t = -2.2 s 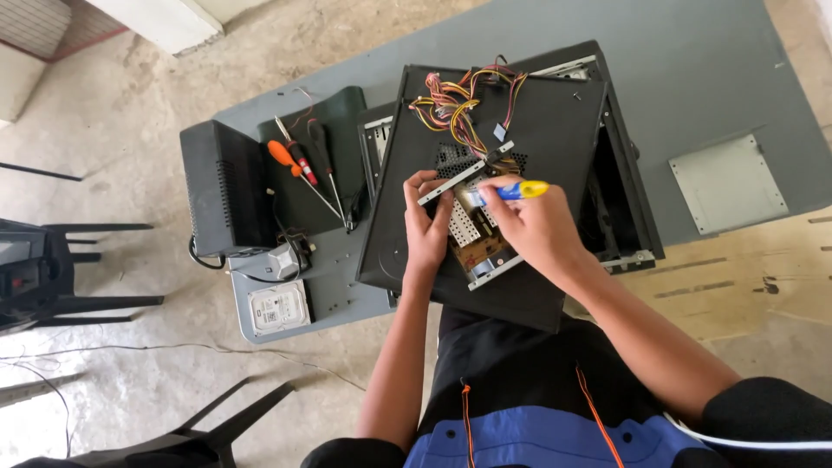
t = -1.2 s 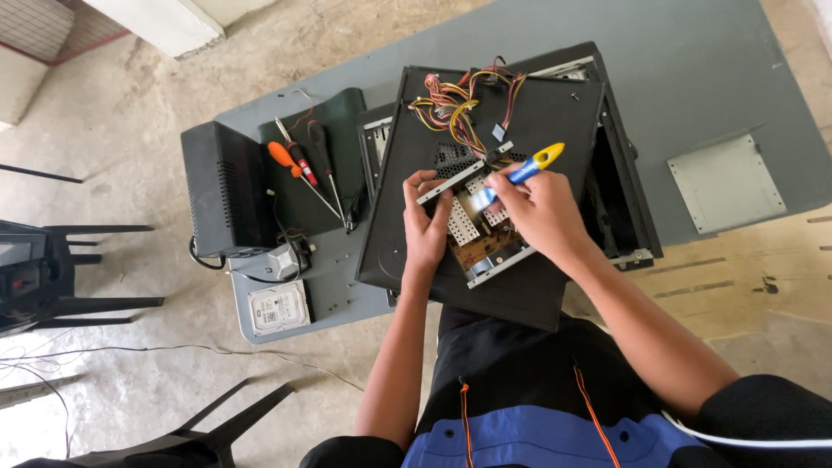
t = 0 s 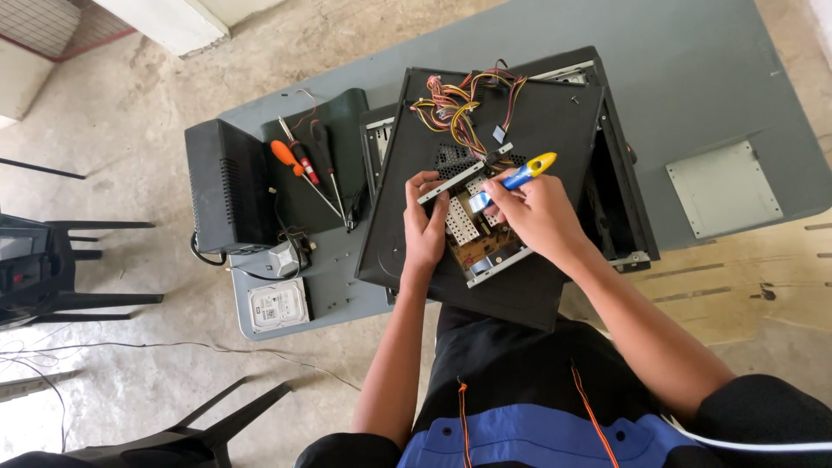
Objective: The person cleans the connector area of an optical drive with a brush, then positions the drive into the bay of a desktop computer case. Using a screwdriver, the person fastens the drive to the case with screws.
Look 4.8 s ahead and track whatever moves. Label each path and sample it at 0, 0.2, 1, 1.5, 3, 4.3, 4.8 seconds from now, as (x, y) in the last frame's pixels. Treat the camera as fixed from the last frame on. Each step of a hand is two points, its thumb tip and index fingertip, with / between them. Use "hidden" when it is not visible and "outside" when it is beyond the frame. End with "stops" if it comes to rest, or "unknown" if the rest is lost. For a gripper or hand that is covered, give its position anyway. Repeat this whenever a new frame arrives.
blue and yellow paintbrush: (511, 182) (513, 191) (467, 216) (552, 173) (503, 194) (500, 193) (506, 189)
left hand: (440, 193)/(435, 175) (439, 192)/(434, 174) (418, 188)/(448, 178) stops
right hand: (486, 187)/(486, 196) (494, 187)/(496, 213) (453, 217)/(456, 228) (534, 164)/(518, 175) (482, 201)/(483, 199) (485, 197)/(492, 205) (486, 192)/(489, 199)

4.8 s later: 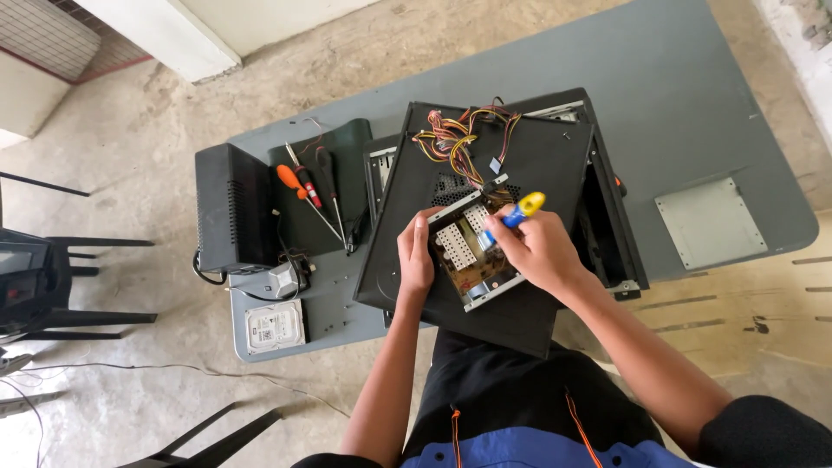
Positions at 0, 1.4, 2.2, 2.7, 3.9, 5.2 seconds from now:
right hand: (489, 223)/(491, 230) (497, 217)/(494, 223) (488, 222)/(494, 230) (485, 227)/(490, 234) (479, 223)/(485, 229) (468, 223)/(469, 224)

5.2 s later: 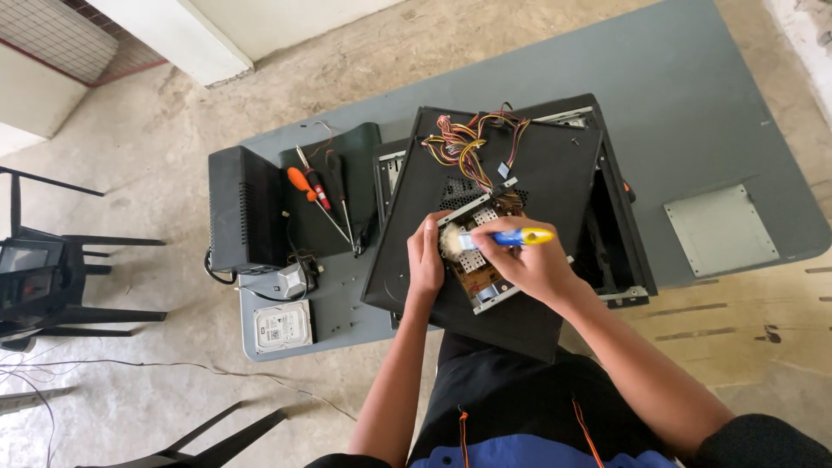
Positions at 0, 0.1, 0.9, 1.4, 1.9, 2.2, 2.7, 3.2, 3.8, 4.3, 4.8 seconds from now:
blue and yellow paintbrush: (499, 238) (488, 232) (505, 222) (502, 224) (515, 218) (488, 233) (517, 221) (531, 215) (665, 209) (647, 214) (647, 214)
right hand: (475, 235)/(475, 236) (468, 238)/(467, 229) (480, 216)/(489, 217) (479, 219)/(482, 220) (495, 209)/(495, 213) (465, 227)/(465, 225) (495, 213)/(494, 218) (511, 210)/(516, 214) (647, 218)/(666, 239) (689, 220)/(697, 224) (721, 264)/(739, 271)

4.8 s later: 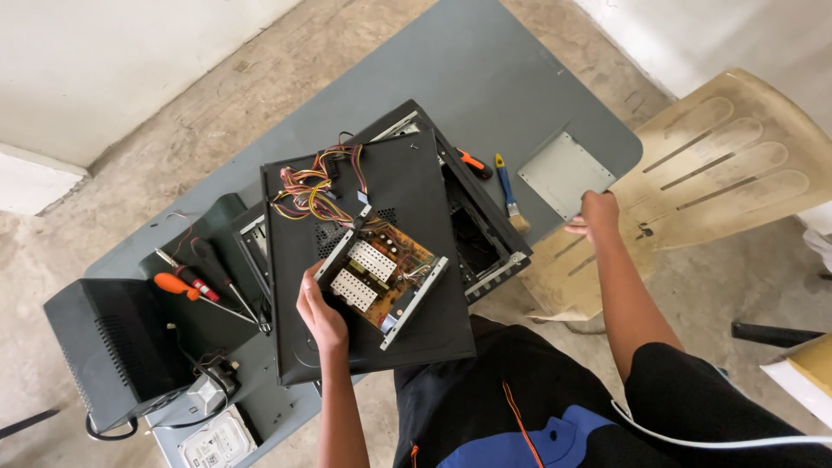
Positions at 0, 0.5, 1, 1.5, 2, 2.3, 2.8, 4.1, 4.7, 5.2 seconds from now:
grey metal cover: (567, 175) (578, 117) (364, 193) (335, 255) (378, 259) stops
open power supply unit with coloured wires: (381, 278) (380, 279) (318, 330) stops
left hand: (301, 279)/(329, 264) (304, 281)/(332, 265) (213, 329)/(268, 252) (373, 356)/(251, 274) (399, 354)/(313, 273) (398, 350)/(316, 266) (397, 350)/(322, 267) (411, 363)/(287, 284) (403, 356)/(276, 280) (406, 362)/(282, 277)
right hand: (581, 197)/(597, 196) (602, 143)/(633, 121) (426, 210)/(414, 181) (392, 238)/(360, 190) (453, 233)/(435, 206) (450, 238)/(432, 209) (446, 243)/(431, 211) (444, 259)/(430, 215) (441, 243)/(425, 207) (449, 242)/(432, 210)

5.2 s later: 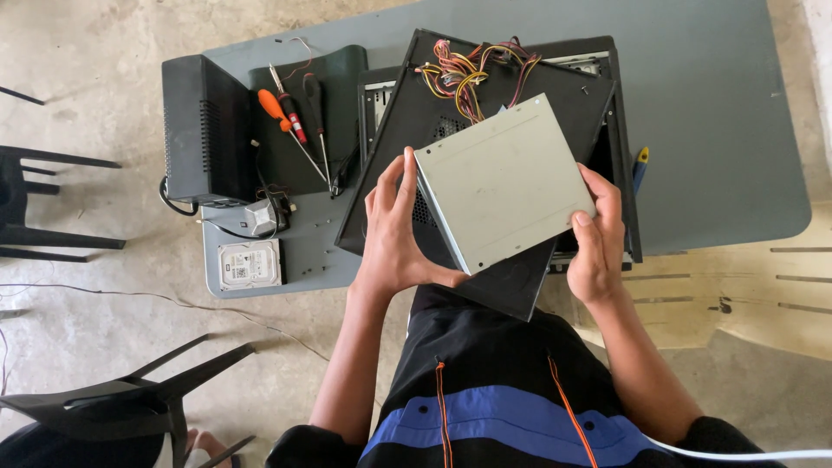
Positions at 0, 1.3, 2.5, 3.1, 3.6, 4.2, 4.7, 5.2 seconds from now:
grey metal cover: (504, 183) (489, 188) (495, 164) (511, 159) (512, 168) (503, 174) (495, 169) (493, 169)
left hand: (476, 295)/(406, 152) (465, 279)/(406, 163) (467, 271)/(393, 126) (485, 257)/(416, 114) (492, 258)/(434, 115) (474, 271)/(414, 131) (464, 270)/(401, 133) (463, 269)/(400, 133)
right hand: (583, 209)/(581, 168) (551, 213)/(552, 168) (583, 202)/(581, 151) (582, 197)/(591, 149) (572, 204)/(582, 161) (575, 211)/(582, 168) (587, 211)/(578, 168) (588, 210)/(574, 168)

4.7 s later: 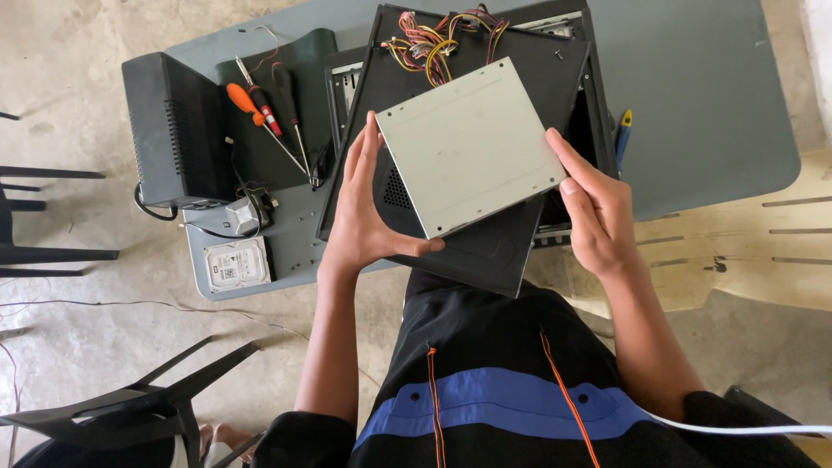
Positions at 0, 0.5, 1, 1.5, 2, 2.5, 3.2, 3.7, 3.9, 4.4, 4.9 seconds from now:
grey metal cover: (471, 147) (468, 147) (467, 147) (467, 149) (467, 151) (467, 150) (466, 157) (469, 162) (471, 162) (464, 161) (462, 164)
left hand: (447, 254)/(368, 117) (445, 254)/(367, 117) (439, 250)/(366, 116) (441, 253)/(364, 115) (439, 256)/(365, 122) (443, 254)/(368, 128) (442, 259)/(367, 133) (448, 263)/(375, 140) (448, 265)/(377, 140) (442, 260)/(375, 143) (448, 261)/(371, 133)
right hand: (569, 183)/(557, 139) (570, 182)/(552, 139) (570, 182)/(552, 141) (563, 189)/(556, 142) (529, 194)/(539, 144) (544, 187)/(544, 149) (531, 184)/(531, 144) (525, 176)/(526, 131) (541, 175)/(534, 140) (497, 215)/(515, 138) (532, 185)/(520, 143)

